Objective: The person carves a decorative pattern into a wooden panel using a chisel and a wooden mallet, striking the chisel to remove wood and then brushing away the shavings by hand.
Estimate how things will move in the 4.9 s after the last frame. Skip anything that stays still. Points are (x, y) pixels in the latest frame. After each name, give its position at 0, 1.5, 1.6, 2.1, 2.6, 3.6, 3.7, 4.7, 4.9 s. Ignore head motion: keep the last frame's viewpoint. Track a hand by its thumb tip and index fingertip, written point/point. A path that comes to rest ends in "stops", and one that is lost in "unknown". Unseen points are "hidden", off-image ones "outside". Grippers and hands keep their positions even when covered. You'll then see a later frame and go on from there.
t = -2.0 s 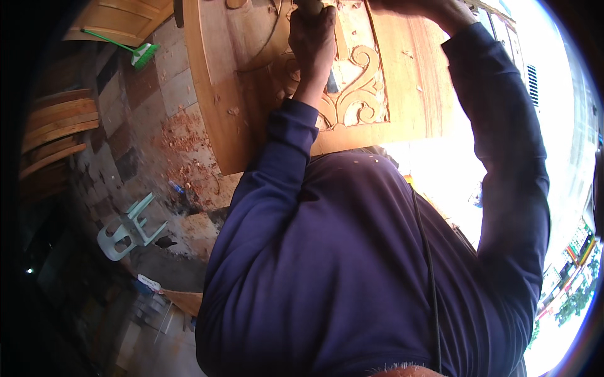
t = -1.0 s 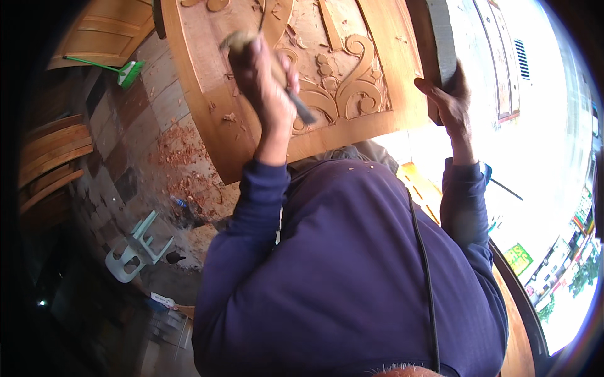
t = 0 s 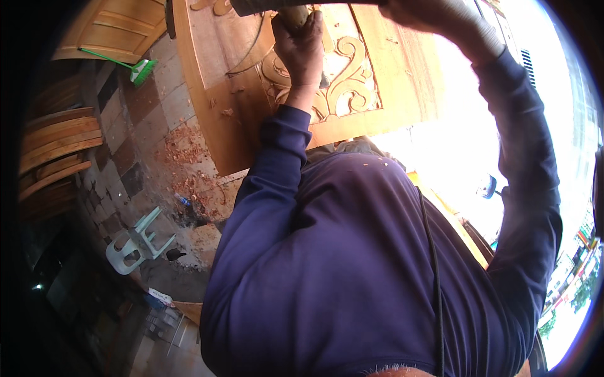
wide chisel with thick wooden handle: (304, 36) (376, 78) (376, 78) (371, 78) (372, 77) (371, 74) (369, 75) (376, 90) (373, 89)
dark wooden block mallet: (316, 3) (460, 111) (440, 108) (440, 105) (430, 98) (434, 78) (453, 81) (465, 123) (467, 118)
left hand: (295, 20)/(290, 4) (420, 92)/(408, 65) (419, 92)/(407, 65) (416, 90)/(403, 65) (415, 89)/(404, 63) (414, 86)/(404, 60) (412, 85)/(402, 59) (421, 120)/(414, 85) (415, 111)/(406, 81)
right hand: outside (436, 130)/(457, 113) (424, 131)/(446, 108) (420, 128)/(442, 98) (421, 124)/(442, 93) (418, 114)/(446, 79) (424, 107)/(457, 76) (438, 139)/(469, 126) (439, 134)/(469, 122)

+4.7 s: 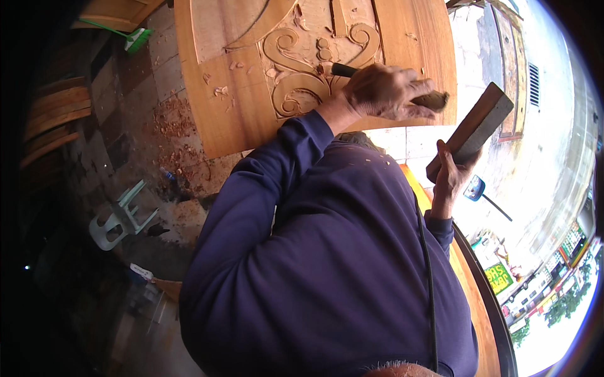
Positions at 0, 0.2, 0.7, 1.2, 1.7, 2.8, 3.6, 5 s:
wide chisel with thick wooden handle: (387, 85) (384, 82) (384, 76) (380, 50) (241, 78) (268, 77) (268, 78) (299, 142)
dark wooden block mallet: (471, 132) (474, 128) (483, 110) (445, 70) (462, 65) (412, 21) (171, 79) (403, 7)
left hand: (429, 123)/(427, 86) (424, 112)/(419, 80) (429, 105)/(417, 71) (413, 61)/(399, 37) (240, 74)/(223, 70) (263, 69)/(240, 72) (275, 71)/(248, 73) (329, 139)/(299, 115)
right hand: (441, 144)/(473, 136) (443, 139)/(475, 132) (451, 118)/(483, 112) (430, 105)/(463, 82) (432, 97)/(465, 71) (392, 60)/(414, 13) (207, 38)/(179, 59) (396, 35)/outside

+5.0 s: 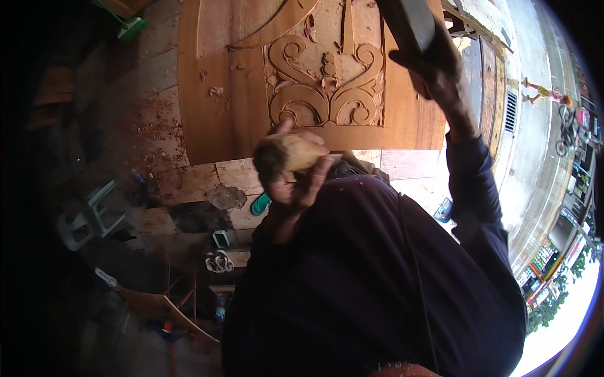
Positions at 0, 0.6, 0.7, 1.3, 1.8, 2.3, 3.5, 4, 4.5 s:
wide chisel with thick wooden handle: (294, 154) (347, 117) (349, 121) (341, 21) outside stops
dark wooden block mallet: (412, 33) (436, 91) (435, 90) (442, 92) (446, 99) (439, 111) (403, 204) (433, 212) (419, 186)
narrow chisel with wooden handle: hidden hidden hidden outside outside (365, 44) (363, 122) (365, 117) (371, 112)
left hand: (325, 154)/(298, 126) (350, 132)/(345, 88) (353, 135)/(348, 90) (333, 31)/(343, 4) outside (372, 52)/(383, 35) (384, 146)/(393, 142) (389, 148)/(400, 134) (395, 136)/(402, 122)
right hand: (400, 58)/(415, 22) (424, 107)/(429, 87) (424, 107)/(428, 87) (426, 105)/(438, 91) (434, 110)/(443, 104) (433, 110)/(441, 104) (381, 206)/(403, 204) (406, 197)/(438, 210) (383, 174)/(418, 182)

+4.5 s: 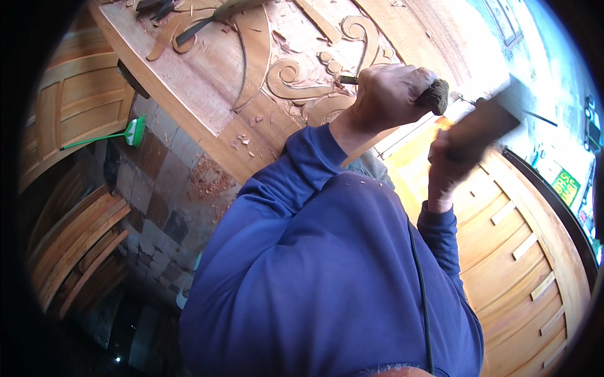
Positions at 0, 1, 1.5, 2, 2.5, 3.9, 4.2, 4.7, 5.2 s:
dark wooden block mallet: (481, 127) (486, 143) (443, 107) (457, 99) (467, 135) (472, 143) (531, 148) (436, 48) (499, 93)
narrow chisel with wooden handle: (401, 90) (395, 105) (386, 87) (397, 53) (287, 120) (367, 40) (368, 38) (362, 43) (357, 36)
left hand: (436, 94)/(434, 79) (425, 118)/(416, 111) (429, 100)/(416, 93) (422, 80)/(416, 73) (320, 121)/(333, 92) outside/(388, 16) (397, 32)/(377, 28) (392, 25)/(375, 29) (393, 14)/(368, 13)
right hand: (444, 130)/(479, 124) (444, 153)/(488, 156) (435, 143)/(458, 126) (438, 132)/(472, 115) (437, 156)/(469, 147) (441, 161)/(471, 150) (506, 134)/(529, 131) (459, 90)/(463, 38) (467, 109)/(503, 89)

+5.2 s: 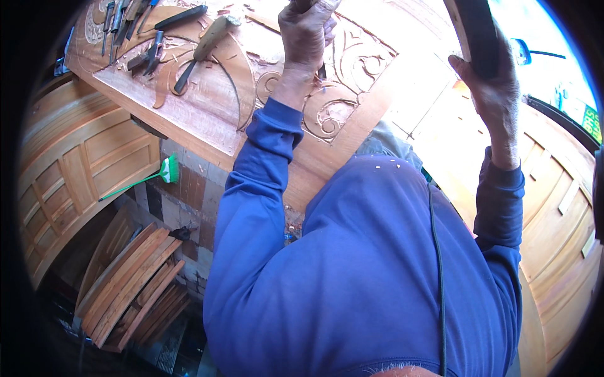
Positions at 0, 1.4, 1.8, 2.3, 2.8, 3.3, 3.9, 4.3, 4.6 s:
dark wooden block mallet: (476, 30) outside (382, 3) (475, 16) (479, 11) (377, 1) (393, 24) (419, 25) (474, 99)
narrow chisel with wooden handle: (313, 30) (307, 30) (297, 36) (307, 34) (303, 36) (276, 76) (294, 135) (387, 110) (381, 111)
left hand: outside/(314, 6) (331, 5)/(324, 20) (308, 8)/(297, 24) outside/(314, 8) (310, 7)/(309, 21) (289, 45)/(293, 69) (300, 128)/(276, 126) (433, 120)/(415, 83) (418, 129)/(424, 121)
right hand: (451, 59)/(479, 24) (416, 1)/outside (417, 33)/outside (439, 14)/outside unknown

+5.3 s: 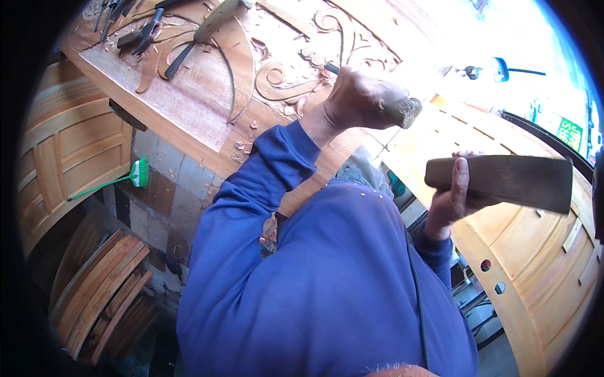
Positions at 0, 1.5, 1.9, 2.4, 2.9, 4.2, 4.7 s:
dark wooden block mallet: (500, 181) outside outside outside (300, 221) (354, 35) (229, 89)
narrow chisel with wooden handle: (373, 94) (301, 167) (311, 117) (309, 114) (307, 108) (290, 87) (274, 70)
left hand: (407, 109)/(403, 99) (290, 167)/(274, 188) (305, 111)/(292, 130) (305, 97)/(293, 112) (306, 91)/(295, 99) (299, 68)/(283, 76) (283, 56)/(268, 58)
right hand: (460, 161)/(487, 157) (425, 31)/outside (412, 30)/outside (380, 41)/outside (313, 82)/(292, 201) (287, 24)/(141, 82) outside

